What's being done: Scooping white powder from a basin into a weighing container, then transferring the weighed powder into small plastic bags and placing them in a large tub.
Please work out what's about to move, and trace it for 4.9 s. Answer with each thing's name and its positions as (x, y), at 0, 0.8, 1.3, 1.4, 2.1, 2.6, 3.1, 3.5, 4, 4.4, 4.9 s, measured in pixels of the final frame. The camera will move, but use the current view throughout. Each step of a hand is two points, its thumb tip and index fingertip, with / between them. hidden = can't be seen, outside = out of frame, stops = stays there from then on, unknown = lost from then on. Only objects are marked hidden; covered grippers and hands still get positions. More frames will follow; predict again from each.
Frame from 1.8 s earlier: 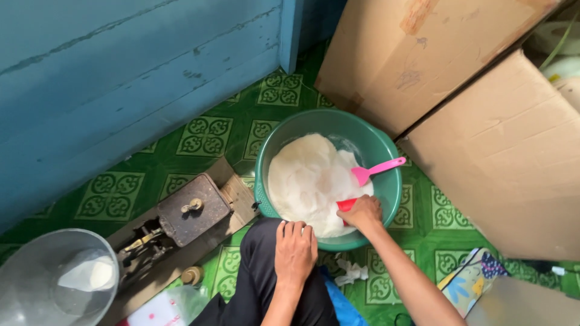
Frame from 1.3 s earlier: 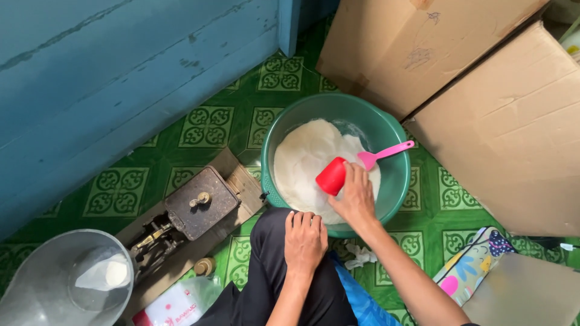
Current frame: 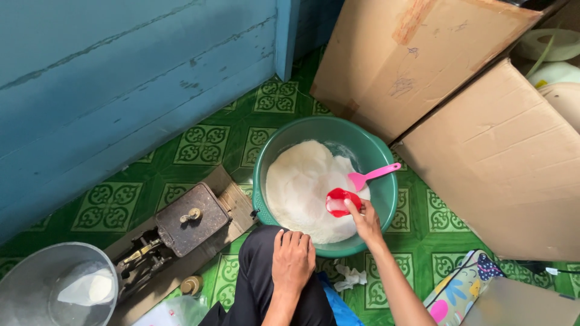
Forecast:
red plastic cup: (343, 202) (345, 210) (348, 213) (348, 212) (341, 208) (342, 208) (341, 207) (343, 204) (334, 198) (283, 201) (137, 244)
left hand: (310, 242)/(307, 239) (322, 230)/(326, 209) (322, 230)/(332, 210) (322, 231)/(331, 213) (316, 224)/(314, 226) (310, 225)/(304, 227) (311, 222)/(302, 218) (309, 221)/(304, 212) (290, 265)/(292, 269) outside outside
right hand: (347, 203)/(354, 201) (346, 211)/(355, 204) (350, 210)/(358, 203) (350, 209)/(358, 202) (335, 215)/(355, 199) (343, 207)/(354, 202) (351, 205)/(350, 203) (354, 204)/(350, 201) (347, 196)/(341, 193) (295, 196)/(292, 192) (136, 250)/(154, 217)

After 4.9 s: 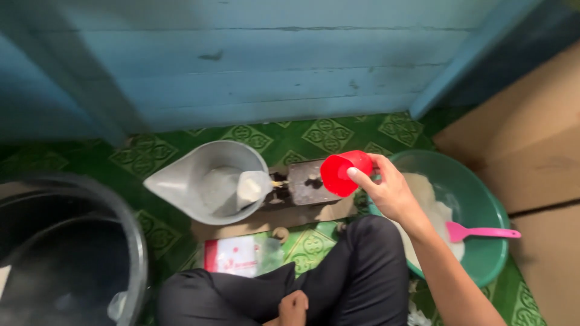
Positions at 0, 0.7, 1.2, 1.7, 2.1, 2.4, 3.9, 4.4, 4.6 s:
red plastic cup: (345, 172) (271, 157) (271, 150) (268, 150) (267, 151) (266, 151) (259, 152) stops
left hand: (300, 298)/(305, 309) (305, 293)/(310, 303) (306, 288)/(311, 299) stops
right hand: (354, 174)/(360, 161) (268, 174)/(290, 141) (266, 170)/(288, 136) (265, 171)/(283, 135) (264, 172)/(281, 136) (262, 172)/(279, 136) (257, 173)/(272, 135) stops

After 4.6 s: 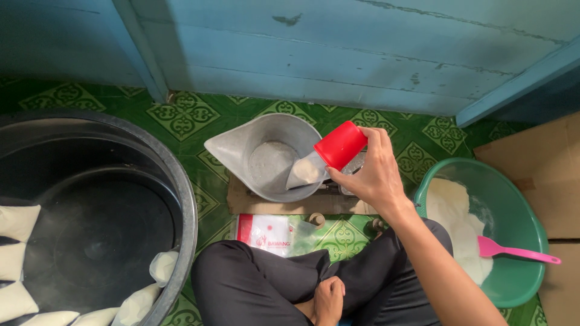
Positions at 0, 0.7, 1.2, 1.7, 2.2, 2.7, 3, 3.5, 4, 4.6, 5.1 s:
red plastic cup: (341, 145) (362, 157) (471, 208) (498, 275) (495, 256) (500, 224) (488, 219) (470, 203) (459, 195) (466, 198) (481, 233)
left hand: (337, 285)/(341, 297) (333, 287)/(339, 296) (380, 278)/(385, 269) (507, 299)/(514, 295) (496, 303)/(485, 298) (483, 299)/(470, 297) (473, 299)/(461, 298) (460, 299)/(450, 297) (465, 299)/(456, 297) (472, 297)/(461, 295) (480, 296)/(469, 294)
right hand: (334, 169)/(360, 130) (374, 162)/(378, 152) (496, 218)/(479, 208) (497, 278)/(503, 279) (484, 257)/(507, 257) (487, 227)/(516, 225) (476, 213)/(497, 229) (459, 200)/(485, 211) (451, 192)/(469, 198) (461, 208)/(473, 194) (475, 251)/(497, 226)

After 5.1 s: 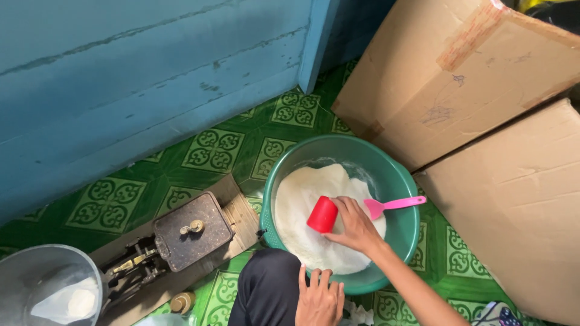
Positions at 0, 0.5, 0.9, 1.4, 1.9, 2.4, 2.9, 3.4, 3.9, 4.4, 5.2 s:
red plastic cup: (323, 215) (354, 217) (349, 223) (351, 228) (361, 233) (363, 239) (364, 238) (359, 241) (365, 237) (370, 234) (358, 234)
left hand: (341, 287)/(333, 288) (339, 287)/(331, 289) (337, 288)/(330, 288) (338, 289)/(330, 288) (342, 285)/(336, 281) (337, 267)/(347, 234) (337, 274)/(347, 242) (336, 272)/(348, 246) (331, 253)/(328, 250) (331, 253)/(325, 251) (331, 270)/(331, 259)
right hand: (328, 234)/(331, 199) (346, 237)/(371, 209) (338, 232)/(365, 218) (358, 231)/(364, 226) (370, 237)/(371, 228) (371, 246)/(373, 230) (372, 246)/(375, 228) (366, 247)/(371, 232) (368, 242)/(379, 233) (386, 237)/(377, 232) (378, 235)/(362, 222)

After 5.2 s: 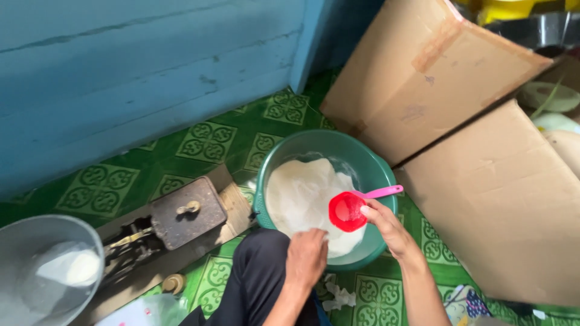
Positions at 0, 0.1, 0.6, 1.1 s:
red plastic cup: (348, 211) (335, 211) (209, 211) (71, 237)
left hand: (323, 245)/(323, 235) (320, 262)/(322, 254) outside outside
right hand: (366, 210)/(351, 202) (354, 207)/(339, 200) (219, 210)/(225, 194) (67, 257)/(99, 203)

